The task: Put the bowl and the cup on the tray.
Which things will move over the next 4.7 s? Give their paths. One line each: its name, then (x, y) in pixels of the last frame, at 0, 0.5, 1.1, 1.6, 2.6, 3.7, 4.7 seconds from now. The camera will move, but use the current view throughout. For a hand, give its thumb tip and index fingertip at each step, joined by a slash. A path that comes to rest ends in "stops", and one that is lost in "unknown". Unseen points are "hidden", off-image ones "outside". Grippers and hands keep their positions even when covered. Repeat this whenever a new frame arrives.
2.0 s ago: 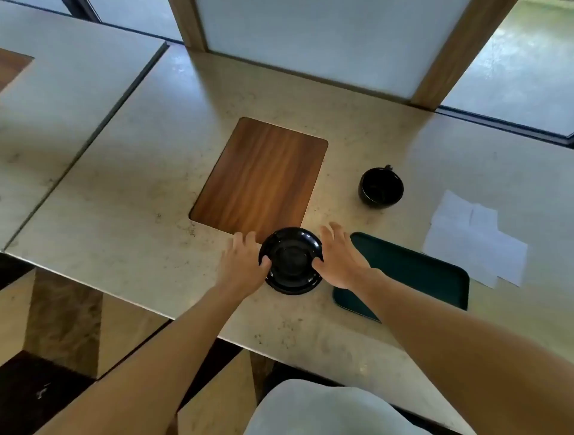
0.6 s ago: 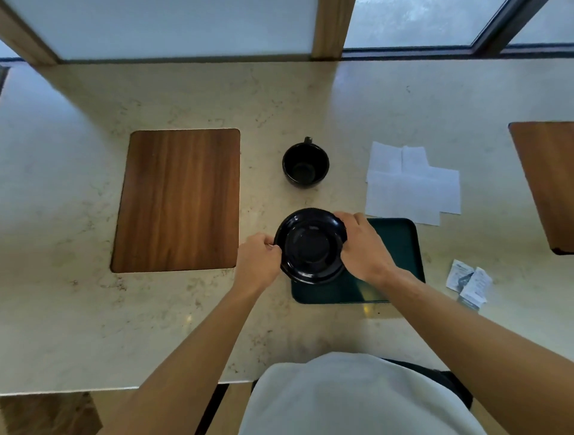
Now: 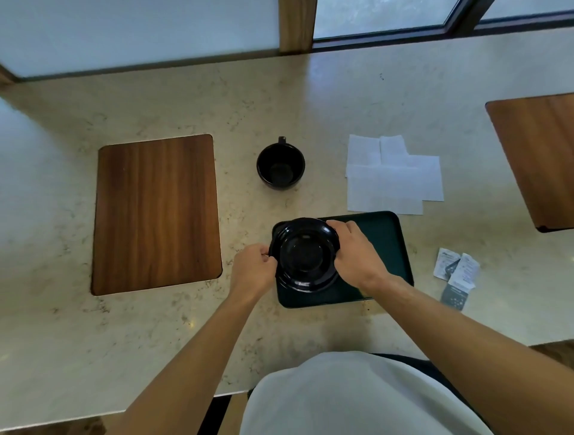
black shallow bowl (saucer): (305, 255) (304, 256) (307, 277) stops
black cup: (281, 165) (281, 165) (281, 165) (280, 167) (307, 231) (311, 249) (309, 250)
left hand: (270, 258)/(277, 257) (268, 257)/(273, 256) (261, 191)/(254, 187) (262, 171)/(262, 165) (281, 225)/(295, 217) (289, 234)/(304, 226) (277, 276)/(283, 247)
right hand: (331, 249)/(324, 222) (330, 250)/(327, 222) (321, 184)/(317, 174) (300, 157)/(288, 150) (326, 237)/(326, 228) (325, 265)/(331, 251) (343, 243)/(334, 231)

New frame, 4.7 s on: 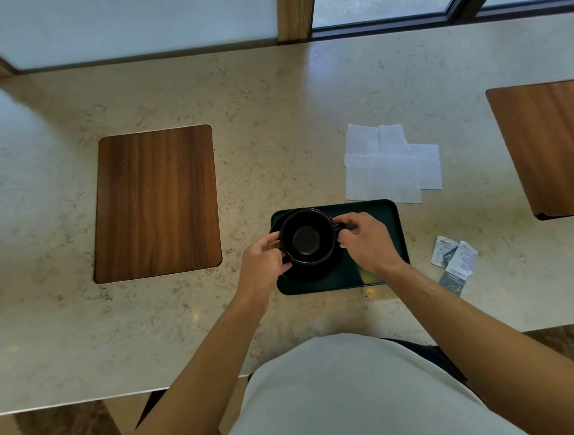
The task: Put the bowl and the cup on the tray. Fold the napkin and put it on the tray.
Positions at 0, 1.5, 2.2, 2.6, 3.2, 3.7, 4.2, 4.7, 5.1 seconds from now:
black cup: (308, 237) (316, 229) stops
white paper napkin: (383, 178) (383, 178) (383, 178) (383, 178) (383, 178) (383, 178) (383, 178) (400, 157) (401, 185)
left hand: (276, 262)/(282, 234) (270, 241)/(275, 238) (282, 202)/(275, 191) (343, 172)/(338, 164) (377, 162)/(373, 148) (386, 157)/(378, 151) (389, 157)/(383, 157) (406, 141)/(399, 143) (401, 155)/(396, 156)
right hand: (341, 230)/(332, 219) (350, 232)/(333, 227) (362, 219)/(356, 209) (405, 198)/(398, 189) (406, 177)/(404, 167) (397, 169)/(399, 155) (402, 164)/(405, 152) (430, 161)/(436, 150) (440, 175)/(416, 193)

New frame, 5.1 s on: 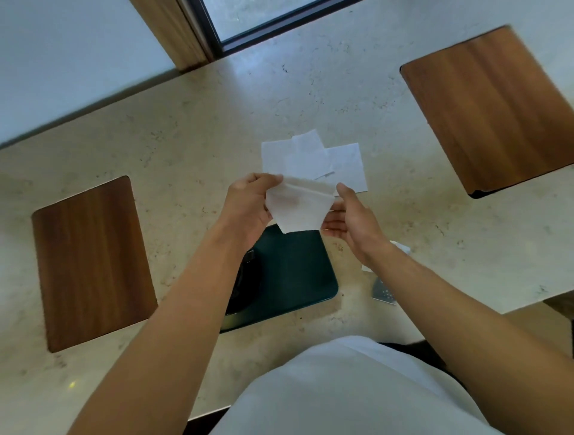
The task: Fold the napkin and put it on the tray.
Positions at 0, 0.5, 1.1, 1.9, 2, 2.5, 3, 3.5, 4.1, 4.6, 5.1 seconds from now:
white paper napkin: (300, 204) (302, 238) (302, 239) (305, 241) (305, 241) (301, 240) (293, 242) (297, 241) (292, 245) (293, 247) (293, 251)
left hand: (282, 181)/(279, 182) (274, 229)/(280, 225) (271, 239)/(274, 233) (265, 250)/(281, 245) (267, 239)/(279, 224) (263, 233)/(269, 220) (265, 232)/(265, 222) (271, 227)/(273, 218) (273, 231)/(267, 230) (272, 229)/(263, 223) (276, 193)/(270, 186)
right hand: (337, 187)/(321, 208) (316, 220)/(304, 214) (322, 216)/(312, 225) (347, 230)/(320, 242) (344, 225)/(313, 231) (330, 209)/(313, 197) (310, 225)/(305, 227) (310, 223)/(308, 224) (303, 220)/(312, 229) (307, 222)/(316, 225) (316, 184)/(320, 184)

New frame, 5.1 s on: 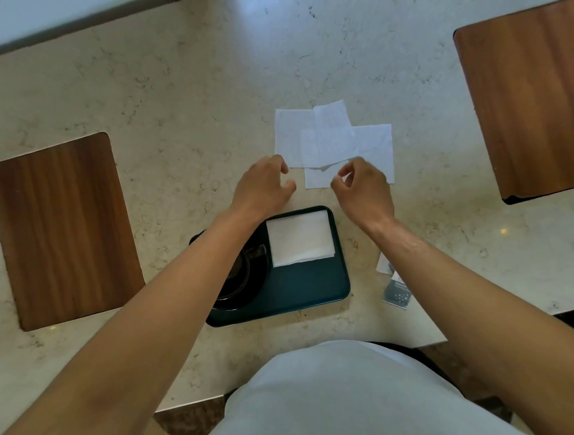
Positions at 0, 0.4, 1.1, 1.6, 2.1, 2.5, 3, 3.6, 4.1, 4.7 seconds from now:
white paper napkin: (315, 136) (315, 136) (311, 134) (299, 157) (306, 202) (307, 227) (310, 231) (311, 227) (317, 230) (304, 237)
left hand: (291, 177)/(284, 167) (296, 151)/(298, 145) (303, 126)/(301, 137) (298, 129)/(310, 139) (306, 193)/(307, 182) (305, 220)/(299, 197) (291, 221)/(281, 195) (283, 217)/(282, 216) (287, 223)/(288, 225) (272, 214)/(272, 211)
right hand: (339, 172)/(343, 171) (341, 124)/(358, 115) (326, 116)/(332, 120) (302, 177)/(310, 160) (348, 198)/(345, 161) (336, 214)/(335, 190) (330, 224)/(329, 202) (334, 215)/(331, 210) (335, 214)/(334, 220) (327, 218)/(327, 218)

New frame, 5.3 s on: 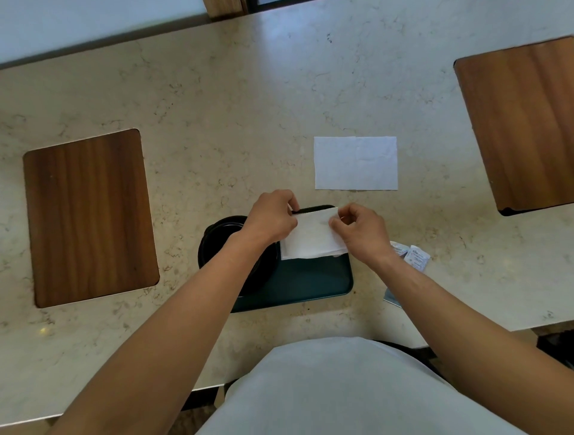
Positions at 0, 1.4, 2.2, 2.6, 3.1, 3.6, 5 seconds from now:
white paper napkin: (356, 163) (356, 163) (356, 163) (356, 163) (359, 162) (362, 159) (304, 290)
left hand: (286, 220)/(296, 211) (283, 215)/(288, 205) (300, 197)/(300, 184) (345, 153)/(341, 132) (355, 161)/(342, 145) (355, 158)/(352, 153) (269, 249)/(285, 239)
right hand: (331, 215)/(334, 215) (330, 219)/(340, 217) (349, 196)/(356, 193) (374, 174)/(402, 165) (375, 168)/(380, 166) (393, 147)/(387, 153) (345, 253)/(332, 243)

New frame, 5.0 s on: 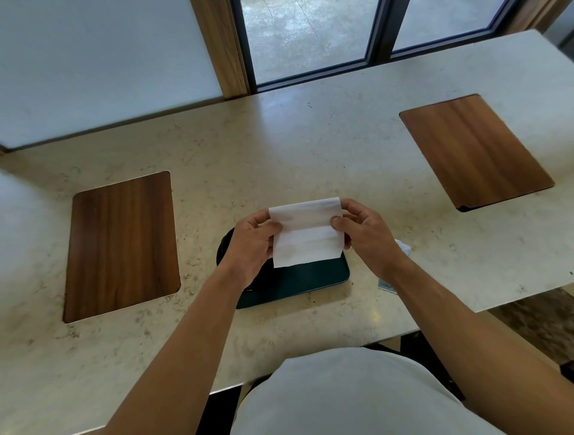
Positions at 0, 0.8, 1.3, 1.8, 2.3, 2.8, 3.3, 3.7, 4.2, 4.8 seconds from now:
left hand: (278, 227)/(290, 215) (278, 221)/(280, 203) (282, 220)/(285, 216) (288, 222)/(286, 210) (295, 214)/(293, 207) (291, 221)/(301, 216) (293, 221)/(295, 220) (297, 219)/(291, 215) (306, 236)/(304, 224) (305, 243)/(303, 225)
right hand: (335, 218)/(324, 208) (346, 211)/(332, 194) (344, 213)/(330, 201) (324, 211)/(319, 213) (327, 207)/(319, 211) (326, 219)/(329, 222) (322, 217)/(326, 222) (322, 217)/(332, 215) (320, 228)/(321, 214) (316, 233)/(319, 217)

